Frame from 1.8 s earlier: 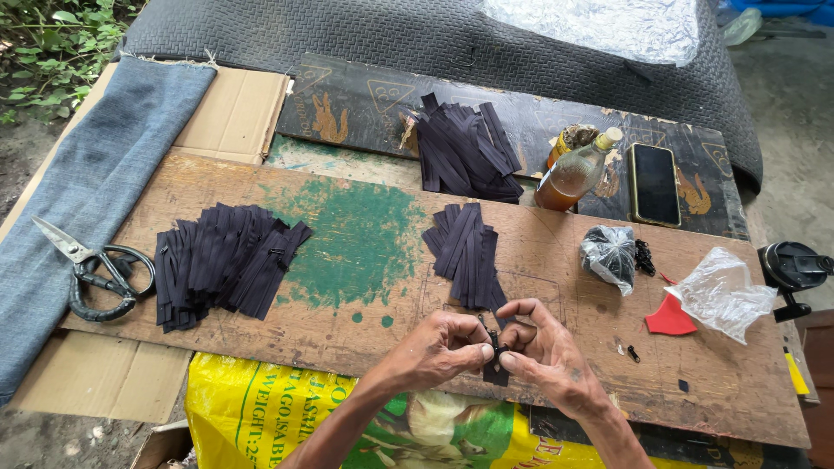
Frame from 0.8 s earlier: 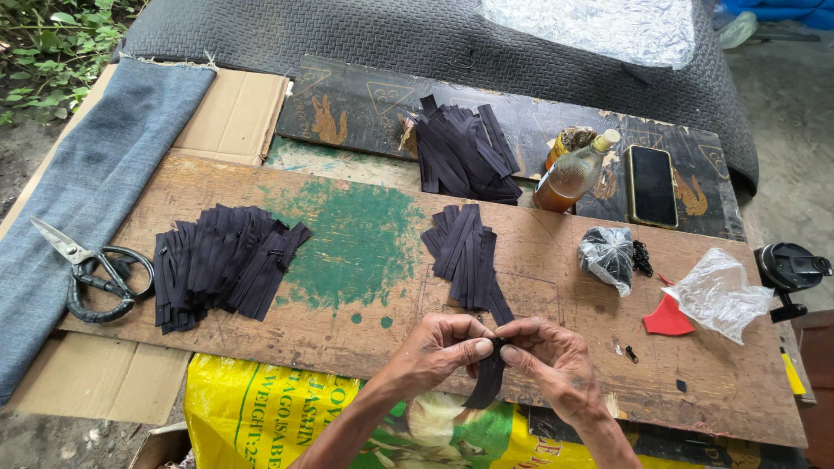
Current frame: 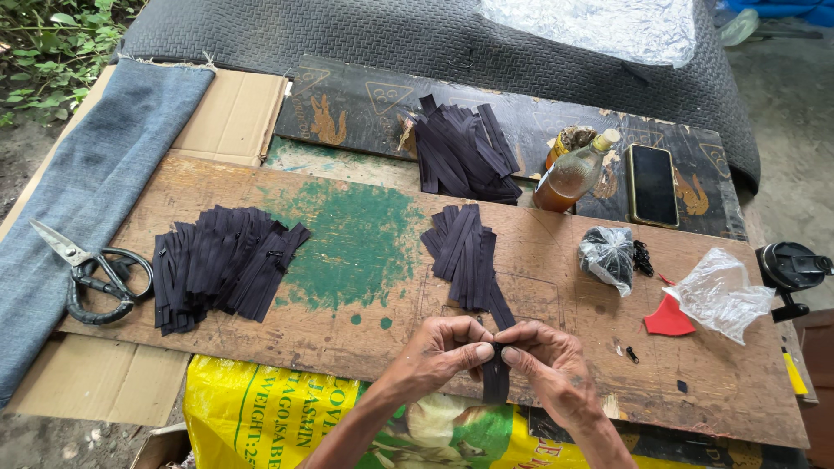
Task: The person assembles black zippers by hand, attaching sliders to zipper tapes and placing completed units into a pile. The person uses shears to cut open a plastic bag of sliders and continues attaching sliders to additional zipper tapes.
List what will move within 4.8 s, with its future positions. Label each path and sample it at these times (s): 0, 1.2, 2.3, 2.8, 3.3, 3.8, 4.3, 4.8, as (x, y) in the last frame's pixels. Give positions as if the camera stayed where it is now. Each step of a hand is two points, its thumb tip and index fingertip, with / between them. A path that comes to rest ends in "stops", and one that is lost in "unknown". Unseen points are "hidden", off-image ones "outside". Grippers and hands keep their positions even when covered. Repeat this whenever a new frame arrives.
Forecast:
black zipper tape: (495, 373) (495, 373) (497, 365) (498, 349) (498, 367) (475, 364) (479, 373) (489, 374)
small black zipper slider: hidden (496, 343) (501, 338) hidden hidden hidden (533, 319) (504, 346)
left hand: (488, 350)/(493, 350) (485, 344)/(488, 348) (487, 334)/(493, 340) (493, 347)/(493, 342) (501, 356)/(495, 332) (478, 342)/(481, 341) (488, 349)/(493, 347) (494, 351)/(496, 357)
right hand: (509, 356)/(503, 339) (503, 352)/(508, 341) (510, 343)/(524, 320) (504, 341)/(507, 326) (516, 330)/(521, 309) (515, 344)/(513, 333) (540, 323)/(531, 319) (517, 346)/(512, 335)

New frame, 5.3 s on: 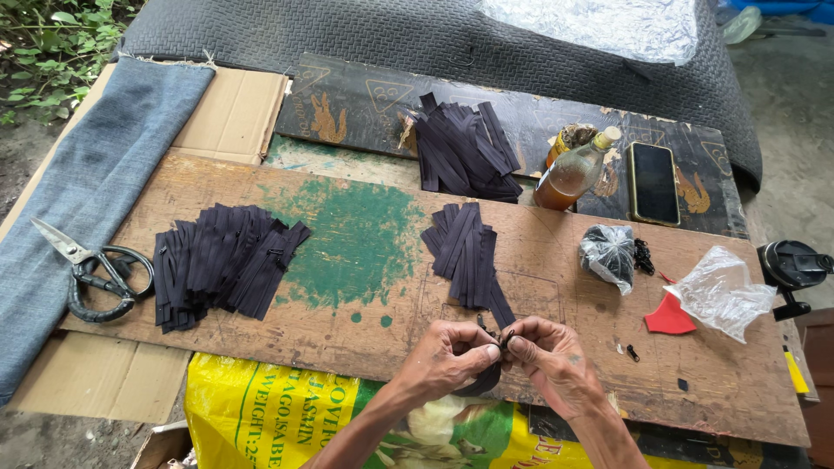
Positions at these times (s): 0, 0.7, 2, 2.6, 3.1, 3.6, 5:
right hand: (517, 343)/(512, 336) (502, 344)/(501, 332) (504, 360)/(499, 324) (506, 358)/(502, 337) (504, 360)/(500, 340) (506, 359)/(502, 338) (510, 348)/(512, 340)

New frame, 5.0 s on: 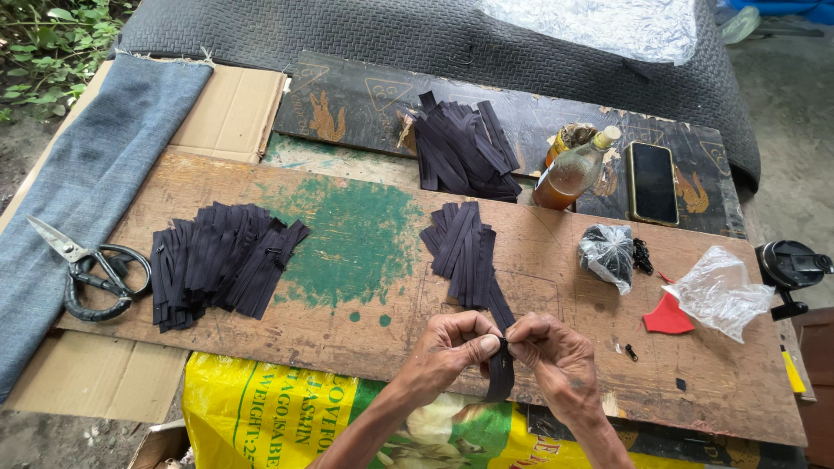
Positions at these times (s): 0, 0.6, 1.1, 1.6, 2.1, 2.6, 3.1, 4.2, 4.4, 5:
black zipper tape: (500, 371) (491, 364) (493, 355) (491, 357) (480, 357) (333, 293) (301, 266) stops
left hand: (496, 341)/(499, 347) (493, 335)/(490, 341) (487, 328)/(488, 334) (492, 313)/(490, 329) (478, 308)/(482, 320) (341, 244)/(338, 254) (433, 295)/(441, 283) (511, 341)/(517, 342) (499, 314)/(510, 320) (510, 312)/(511, 305)
right hand: (511, 348)/(513, 339) (502, 341)/(503, 339) (501, 353)/(501, 337) (507, 331)/(507, 328) (497, 332)/(491, 330) (513, 317)/(510, 306) (504, 257)/(509, 246) (539, 311)/(520, 291) (523, 322)/(521, 304) (518, 321)/(515, 313)

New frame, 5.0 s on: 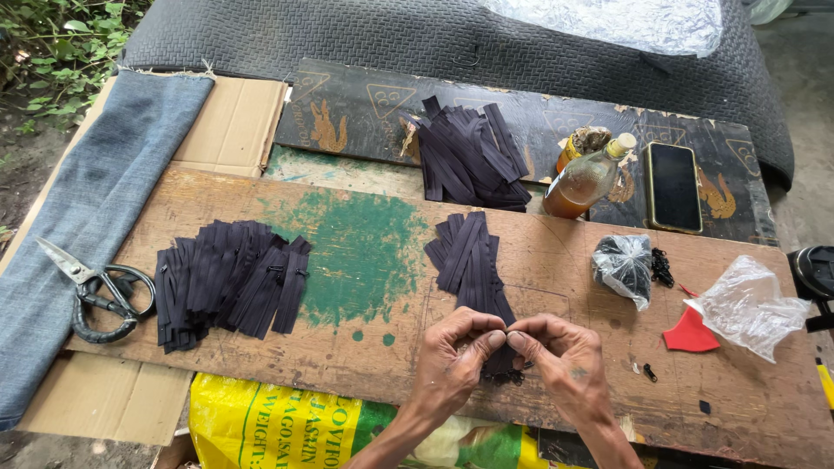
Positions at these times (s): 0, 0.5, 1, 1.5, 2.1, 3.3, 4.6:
black zipper tape: (499, 352) (498, 352) (489, 374) (490, 363) (468, 371) (485, 394) (478, 398)
left hand: (502, 337)/(504, 330) (495, 330)/(495, 330) (490, 330)/(490, 332) (495, 342)/(496, 336) (480, 339)/(481, 336) (494, 349)/(500, 352) (495, 351)/(497, 354)
right hand: (513, 343)/(511, 334) (508, 341)/(506, 333) (511, 327)/(503, 323) (515, 320)/(509, 312) (529, 366)/(502, 354) (521, 348)/(516, 336) (510, 352)/(505, 342)

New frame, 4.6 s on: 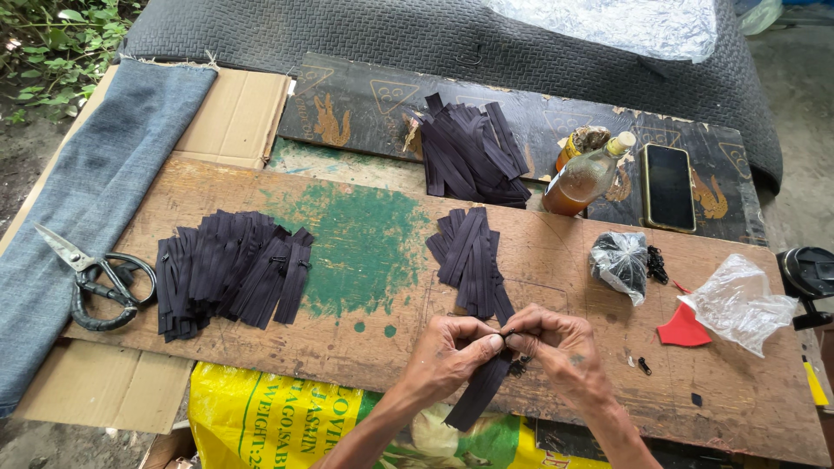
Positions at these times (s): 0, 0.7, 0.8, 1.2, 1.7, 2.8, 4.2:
black zipper tape: (481, 388) (481, 354) (484, 358) (494, 362) (494, 366) (493, 376) (491, 380)
small black zipper slider: (504, 336) (493, 321) (494, 323) (498, 344) (500, 349) hidden hidden
left hand: (498, 342)/(500, 346) (484, 324)/(486, 328) (486, 325)/(489, 331) (490, 343)/(491, 350) (494, 351)/(491, 358) (496, 346)/(500, 348) (493, 349)/(497, 346)
right hand: (512, 344)/(508, 335) (500, 334)/(498, 310) (502, 334)/(502, 306) (508, 357)/(510, 309) (507, 366)/(507, 316) (515, 356)/(511, 335) (511, 359)/(507, 340)

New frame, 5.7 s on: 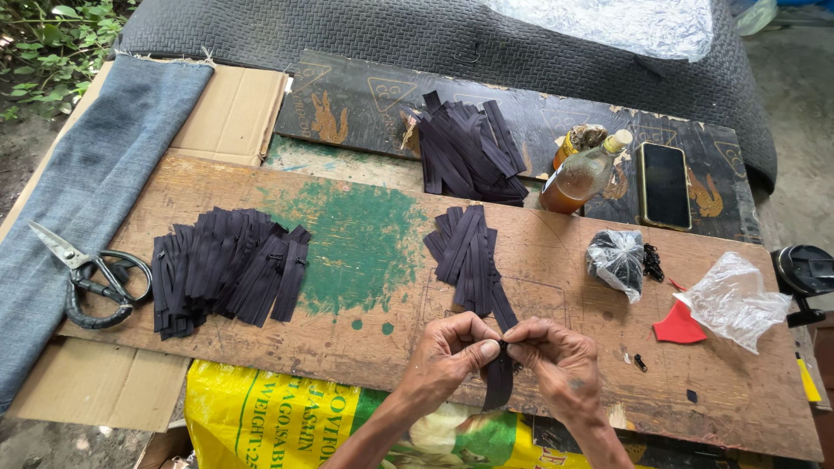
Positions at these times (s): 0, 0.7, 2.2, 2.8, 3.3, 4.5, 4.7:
black zipper tape: (499, 377) (496, 378) (489, 362) (485, 361) (492, 371) (490, 351) (489, 357)
left hand: (497, 346)/(494, 346) (495, 345)/(496, 347) (488, 322)/(489, 333) (484, 332)/(491, 312) (499, 355)/(503, 316) (487, 315)/(490, 317) (498, 349)/(497, 311)
right hand: (511, 349)/(511, 336) (513, 351)/(517, 338) (505, 350)/(503, 335) (501, 341)/(500, 337) (510, 331)/(510, 326) (504, 338)/(504, 335) (507, 325)/(507, 323)

